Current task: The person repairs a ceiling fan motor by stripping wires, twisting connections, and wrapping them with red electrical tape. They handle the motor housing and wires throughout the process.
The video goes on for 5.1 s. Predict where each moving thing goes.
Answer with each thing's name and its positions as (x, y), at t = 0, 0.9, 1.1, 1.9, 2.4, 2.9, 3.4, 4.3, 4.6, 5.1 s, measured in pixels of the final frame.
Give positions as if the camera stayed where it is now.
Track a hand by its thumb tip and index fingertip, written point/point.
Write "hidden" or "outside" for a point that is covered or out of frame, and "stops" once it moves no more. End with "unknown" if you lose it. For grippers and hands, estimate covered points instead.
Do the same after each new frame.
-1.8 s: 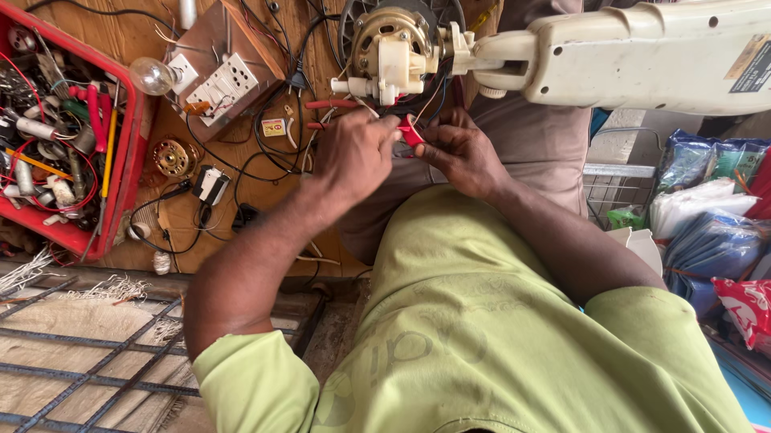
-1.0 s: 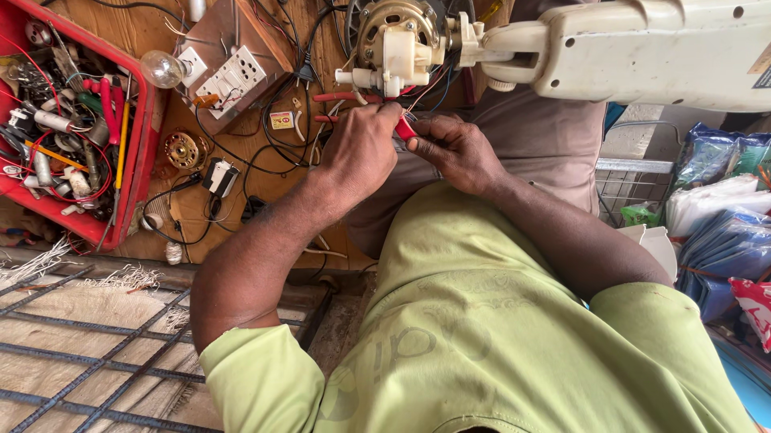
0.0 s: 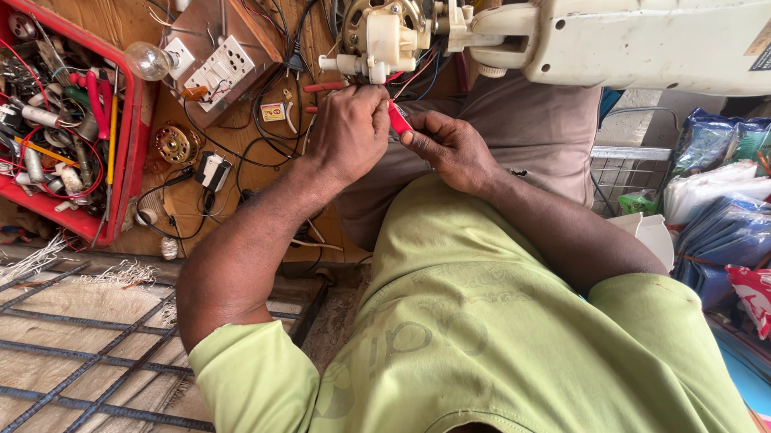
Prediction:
red electrical tape roll: (399, 120) (416, 95) (416, 99) (410, 93) (407, 121) (418, 126) (421, 91) (437, 98) (423, 100) (404, 103)
thin fan motor wires: (407, 87) (400, 109) (402, 110) (423, 86) (415, 92) (414, 90) (406, 103) hidden hidden (420, 94)
left hand: (384, 99)/(382, 102) (402, 122)/(390, 126) (403, 125)/(391, 128) (399, 107)/(387, 117) (390, 111)/(392, 97) (390, 109)/(394, 104) (417, 122)/(395, 126) (426, 121)/(411, 133) (418, 105)/(403, 119) (401, 101)/(388, 107)
right hand: (405, 139)/(400, 133) (437, 87)/(438, 71) (441, 91)/(436, 76) (423, 110)/(417, 99) (410, 140)/(405, 131) (439, 111)/(414, 115) (450, 88)/(434, 84) (455, 90)/(449, 104) (450, 107)/(448, 101) (403, 139)/(404, 123)

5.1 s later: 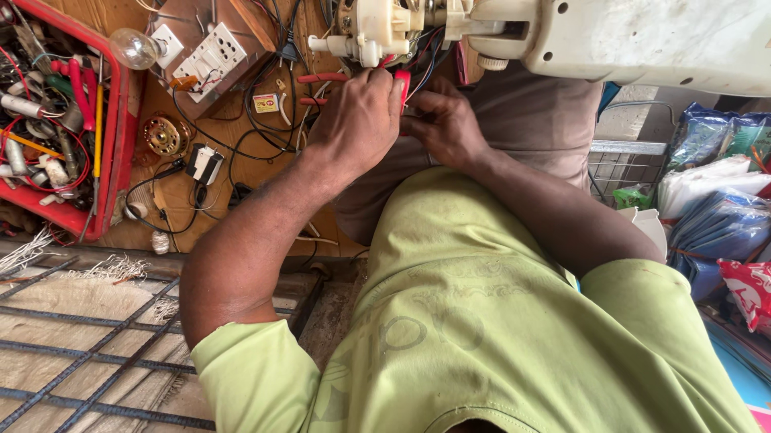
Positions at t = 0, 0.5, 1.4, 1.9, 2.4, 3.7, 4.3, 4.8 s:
red electrical tape roll: (401, 89) (402, 115) (411, 60) (407, 85) (413, 112) (405, 95) (406, 112) (416, 109)
thin fan motor wires: (418, 79) (407, 78) (423, 68) (422, 70) (417, 74) (416, 61) (419, 77) (410, 80)
left hand: (398, 86)/(385, 93) (388, 97)/(384, 94) (406, 83)/(390, 97) (403, 64)/(387, 94) (394, 91)/(393, 87) (393, 75)/(382, 95) (395, 82)/(386, 102) (389, 96)/(392, 87)
right hand: (400, 127)/(401, 110) (408, 137)/(414, 129) (444, 86)/(442, 67) (402, 125)/(405, 98) (420, 137)/(418, 123) (446, 26)/(441, 47) (406, 133)/(414, 117) (429, 112)/(424, 102)

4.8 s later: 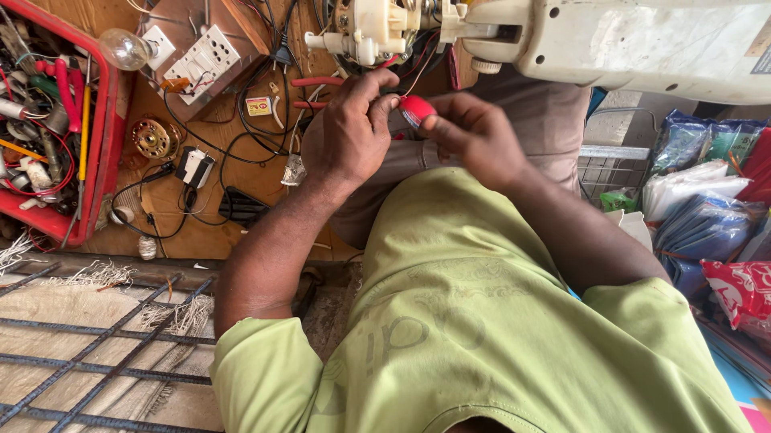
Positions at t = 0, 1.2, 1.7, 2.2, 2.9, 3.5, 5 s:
red electrical tape roll: (417, 113) (432, 81) (441, 112) (445, 69) (438, 101) (454, 86) (450, 109)
thin fan motor wires: (411, 84) (446, 72) (449, 79) (433, 92) (446, 77) (427, 101) (452, 81)
left hand: (391, 99)/(393, 91) (426, 73)/(413, 98) (434, 98)/(435, 89) (439, 99)/(431, 100) (428, 81)/(414, 99) (439, 114)/(433, 101) (440, 102)/(438, 91)
right hand: (429, 116)/(425, 106) (442, 122)/(435, 91) (442, 124)/(434, 124) (465, 75)/(445, 63) (428, 127)/(442, 120) (480, 82)/(451, 73) (447, 134)/(462, 115)

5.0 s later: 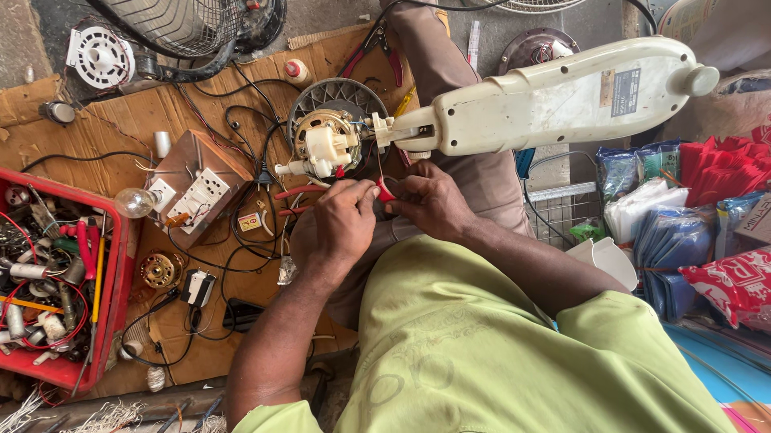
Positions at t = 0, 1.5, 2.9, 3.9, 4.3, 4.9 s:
red electrical tape roll: (387, 190) (366, 173) (362, 161) (361, 164) (362, 180) (371, 191)
thin fan motor wires: (381, 171) (374, 161) hidden hidden (365, 163) (359, 179)
left hand: (376, 188)/(372, 180) (359, 166)/(360, 192) (370, 174)/(360, 198) (368, 173)/(361, 195) (353, 165)/(352, 191) (341, 201)/(343, 196)
right hand: (390, 210)/(398, 193) (385, 207)/(389, 177) (381, 197)/(376, 164) (374, 158)/(372, 173) (370, 204)/(369, 165) (377, 200)/(374, 181)

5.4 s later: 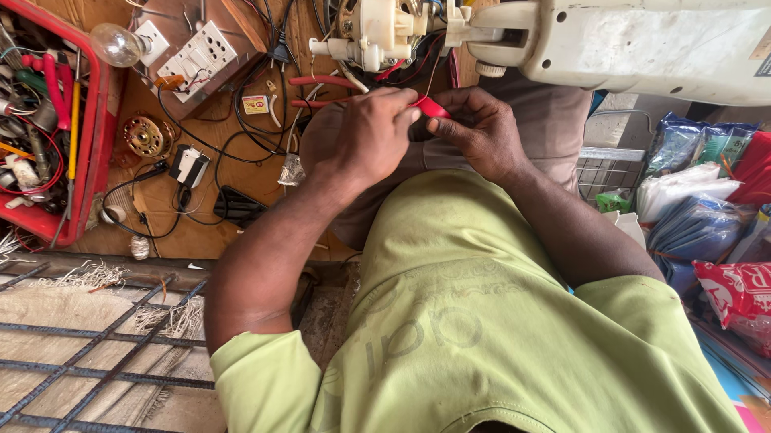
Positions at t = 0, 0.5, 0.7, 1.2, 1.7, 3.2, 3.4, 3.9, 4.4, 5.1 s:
red electrical tape roll: (431, 112) (432, 125) (433, 124) (428, 132) (443, 132) hidden hidden hidden hidden (509, 188)
thin fan motor wires: (428, 87) (425, 91) (425, 88) (423, 91) (436, 95) (407, 91) (405, 93) (412, 97) stops
left hand: (417, 112)/(421, 91) (410, 99)/(412, 97) (411, 98)/(412, 96) (417, 99)/(418, 100) (436, 95)/(437, 86) (394, 99)/(394, 92) (394, 95)/(395, 90) (404, 94)/(401, 93) (405, 96)/(403, 84) (408, 99)/(412, 89)
right hand: (434, 124)/(436, 105) (421, 107)/(415, 97) (424, 113)/(416, 97) (414, 117)/(412, 101) (427, 109)/(434, 89) (423, 88)/(415, 71) (412, 96)/(409, 78) (414, 106)/(409, 88) (417, 104)/(415, 89) (416, 109)/(416, 95)

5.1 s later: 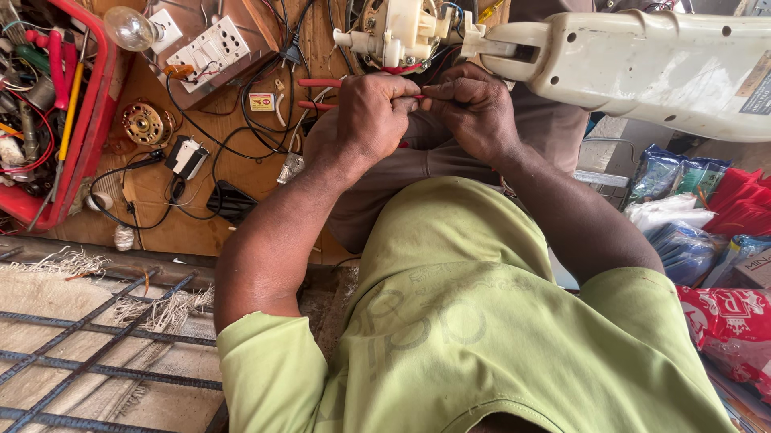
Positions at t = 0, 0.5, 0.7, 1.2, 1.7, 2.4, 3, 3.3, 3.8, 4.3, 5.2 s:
thin fan motor wires: (420, 96) (435, 83) (442, 91) (444, 93) (442, 92) (449, 98) (408, 102) (408, 106) (398, 95) (404, 92) (403, 102)
left hand: (416, 96)/(421, 86) (431, 92)/(432, 94) (431, 98)/(432, 92) (431, 94)/(437, 85) (432, 100)/(433, 90) (438, 102)/(445, 91) (403, 109)/(404, 101) (402, 107)/(406, 98) (348, 104)/(331, 82) (393, 100)/(382, 78) (393, 97)/(392, 93)
right hand: (423, 106)/(424, 92) (446, 99)/(445, 94) (451, 106)/(450, 96) (445, 106)/(449, 95) (450, 105)/(450, 95) (454, 107)/(449, 99) (419, 105)/(414, 100) (415, 108)/(413, 97) (443, 110)/(446, 82) (429, 105)/(427, 69) (411, 108)/(405, 95)

